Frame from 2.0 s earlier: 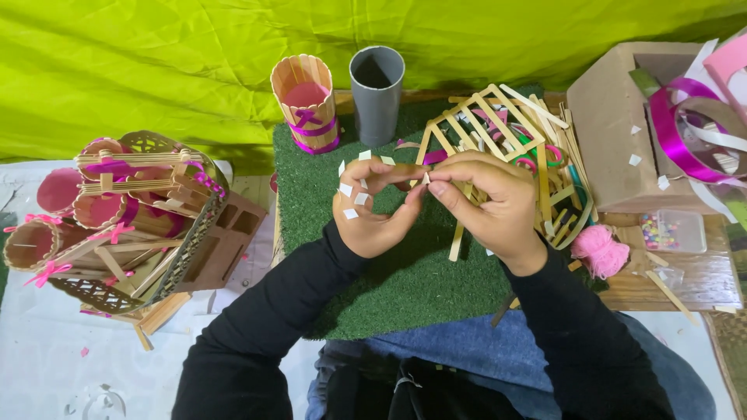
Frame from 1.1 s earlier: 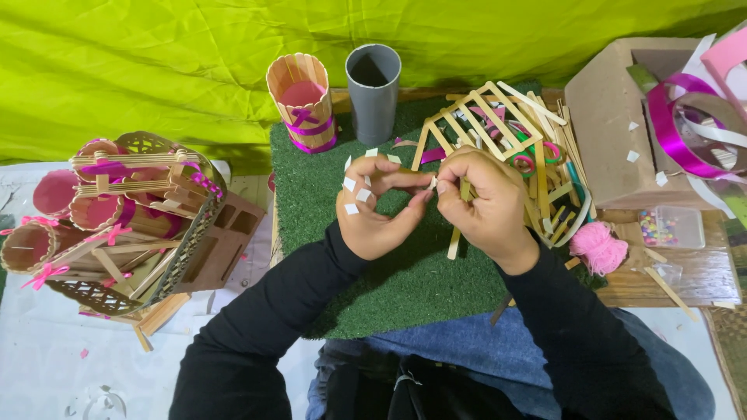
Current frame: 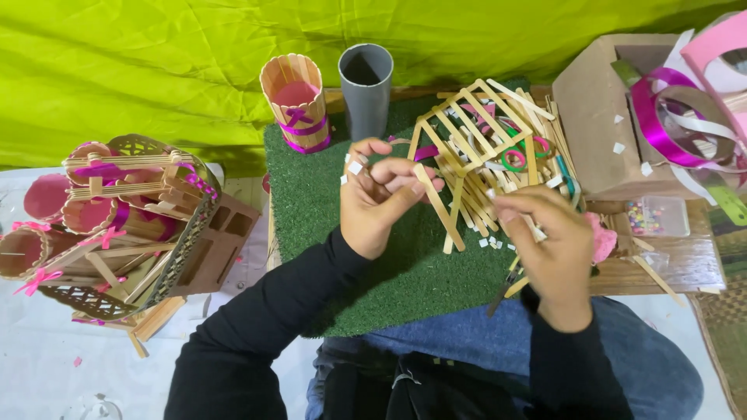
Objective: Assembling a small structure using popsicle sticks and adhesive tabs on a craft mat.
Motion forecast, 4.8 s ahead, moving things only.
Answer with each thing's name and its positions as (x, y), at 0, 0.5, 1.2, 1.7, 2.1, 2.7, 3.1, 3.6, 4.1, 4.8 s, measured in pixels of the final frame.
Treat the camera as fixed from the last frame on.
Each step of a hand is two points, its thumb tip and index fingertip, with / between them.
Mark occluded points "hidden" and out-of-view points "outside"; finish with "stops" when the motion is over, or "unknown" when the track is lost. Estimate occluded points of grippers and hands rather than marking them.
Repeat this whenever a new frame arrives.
single popsicle stick: (440, 208) (505, 219) (502, 228) (498, 227) (504, 216) (502, 241) (457, 220) (447, 215) stops
left hand: (420, 186)/(387, 151) (435, 190)/(410, 159) (404, 179)/(391, 153) (421, 192)/(402, 166) (424, 188)/(401, 149) (413, 171)/(403, 148) (414, 173)/(403, 150) (416, 176)/(405, 150) stops
right hand: (511, 209)/(491, 202) (502, 234)/(524, 192) (503, 248)/(516, 224) (497, 240)/(500, 218) (501, 234)/(504, 210) (509, 260)/(515, 248) (477, 243)/(485, 230) (472, 236)/(500, 231) (467, 237)/(500, 230) (465, 240)/(495, 231)

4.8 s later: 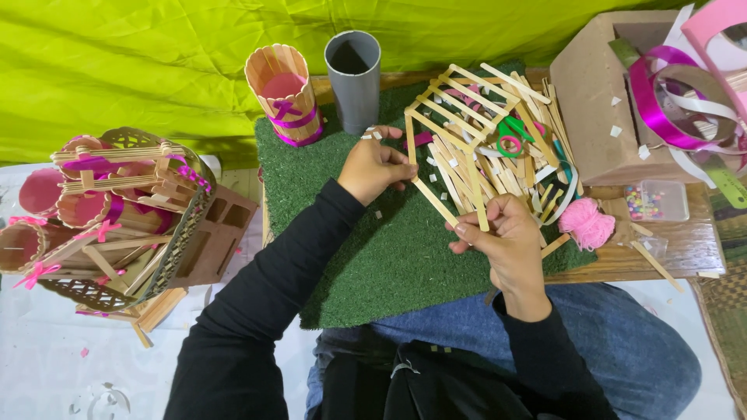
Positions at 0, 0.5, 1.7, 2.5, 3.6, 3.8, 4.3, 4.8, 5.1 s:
single popsicle stick: (437, 203) (443, 208) (422, 196) (430, 213) (430, 213) (430, 213) (430, 213) (411, 193) (408, 192)
small white adhesive tab: hidden hidden hidden (443, 169) (453, 193) (456, 195) (462, 215) (437, 227) (435, 227)
left hand: (412, 168)/(397, 138) (416, 170)/(398, 139) (406, 166)/(399, 130) (432, 175)/(443, 166) (446, 188)/(443, 184) (445, 187)/(447, 181) (421, 234)/(412, 208) (430, 222)/(414, 206) (429, 222)/(414, 202)
right hand: (461, 228)/(492, 218) (474, 242)/(502, 215) (494, 224)/(504, 206) (451, 169)/(447, 165) (460, 186)/(460, 191) (466, 187)/(465, 190) (454, 213)/(458, 204) (435, 217)/(443, 220) (433, 221)/(448, 224)

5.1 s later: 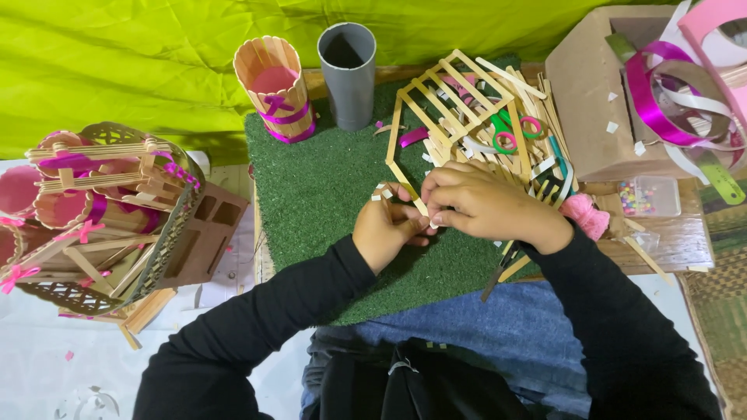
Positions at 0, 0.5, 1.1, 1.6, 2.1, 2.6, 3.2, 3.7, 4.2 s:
single popsicle stick: (409, 190) (405, 189) (404, 188) (404, 186) (400, 179) (402, 180) (406, 170) (407, 167) (398, 164)
small white adhesive tab: (433, 224) hidden hidden hidden hidden hidden (418, 211) (420, 206) hidden
left hand: (426, 219)/(411, 199) (425, 218)/(408, 196) (428, 229)/(407, 196) (430, 228)/(404, 197) (427, 224)/(401, 196) (429, 222)/(406, 199) (422, 217)/(399, 187) (422, 211)/(399, 180) (415, 202)/(401, 179)
right hand: (431, 219)/(446, 221) (430, 224)/(442, 224) (449, 220)/(432, 220) (453, 227)/(433, 222) (446, 220)/(426, 216) (465, 215)/(433, 195) (432, 260)/(431, 254) (428, 254)/(427, 248) (431, 175)/(417, 166)

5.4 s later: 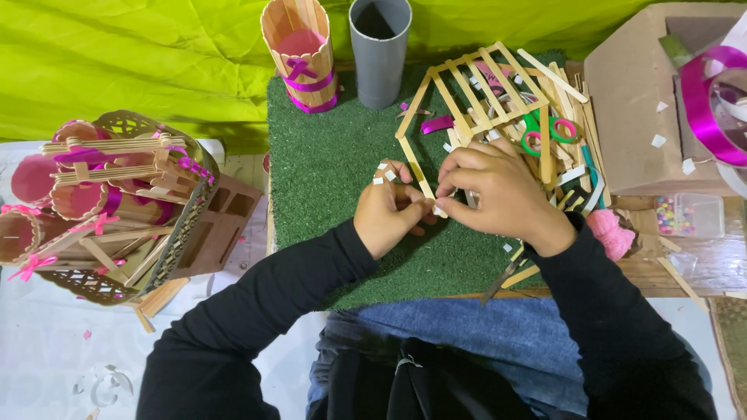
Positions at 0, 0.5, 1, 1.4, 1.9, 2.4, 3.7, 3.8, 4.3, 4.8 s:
left hand: (429, 202)/(413, 183) (429, 202)/(412, 183) (428, 201)/(414, 184) (425, 206)/(414, 188) (423, 204)/(409, 185) (424, 204)/(411, 186) (424, 200)/(423, 209) (425, 201)/(427, 214) (422, 205)/(407, 188) (427, 201)/(409, 185)
right hand: (438, 202)/(447, 199) (439, 202)/(447, 199) (439, 213)/(435, 209) (436, 216)/(427, 213) (433, 216)/(425, 215) (429, 210)/(431, 201) (436, 205)/(437, 208) (435, 207)/(437, 207) (436, 204)/(433, 203) (441, 202)/(443, 206)

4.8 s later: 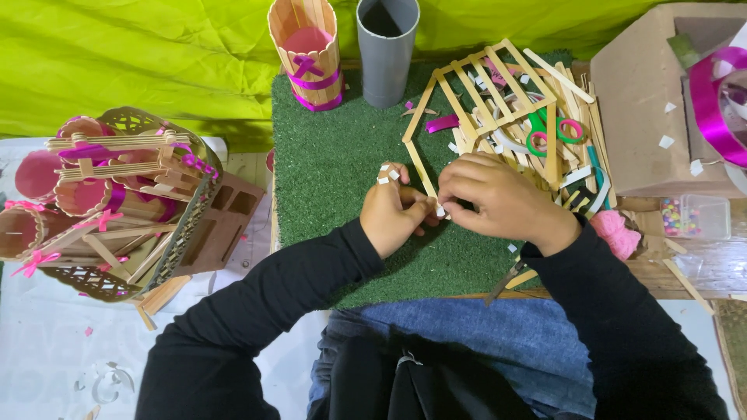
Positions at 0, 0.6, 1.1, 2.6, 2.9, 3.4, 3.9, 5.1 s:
left hand: (431, 200)/(412, 184) (427, 203)/(413, 186) (414, 203)/(406, 189) (429, 199)/(409, 185) stops
right hand: (445, 201)/(447, 205) (437, 214)/(438, 212) (435, 216)/(434, 216) (443, 198)/(450, 204) (444, 202)/(450, 208) (466, 200)/(479, 200) (455, 199)/(475, 175) (447, 200)/(464, 166)

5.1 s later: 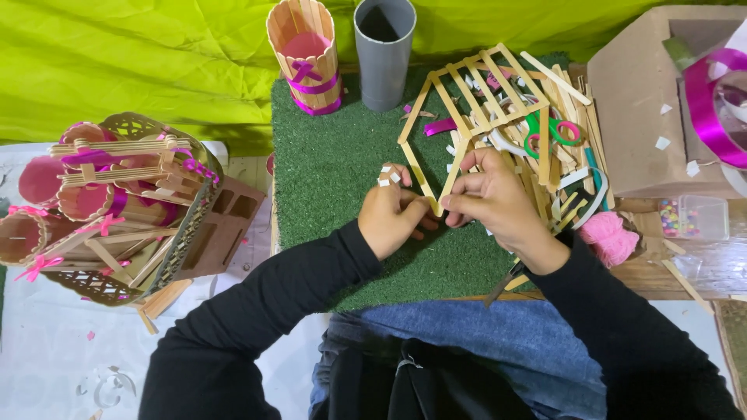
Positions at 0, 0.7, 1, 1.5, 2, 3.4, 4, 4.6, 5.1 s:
popsicle stick frame with slats: (477, 96) (484, 101) (481, 104) (493, 94) (514, 99) (501, 100) (510, 99) (500, 118) (488, 123)
single popsicle stick: (420, 177) (431, 186) (427, 190) (410, 194) (417, 194) (389, 173) (396, 178) (385, 175) (367, 173)
left hand: (425, 198)/(413, 187) (409, 137)/(383, 126) (404, 140)/(377, 129) (395, 139)/(370, 135) (405, 144)/(368, 137) (378, 116)/(342, 124) (392, 129)/(346, 126) (387, 133)/(342, 132) (369, 121)/(321, 133)
right hand: (445, 201)/(462, 168) (458, 207)/(474, 168) (453, 211)/(468, 175) (541, 179)/(536, 176) (579, 79)/(573, 49) (565, 87)/(557, 68) (572, 83)/(568, 65) (498, 51)/(487, 36) (482, 57)/(474, 49)

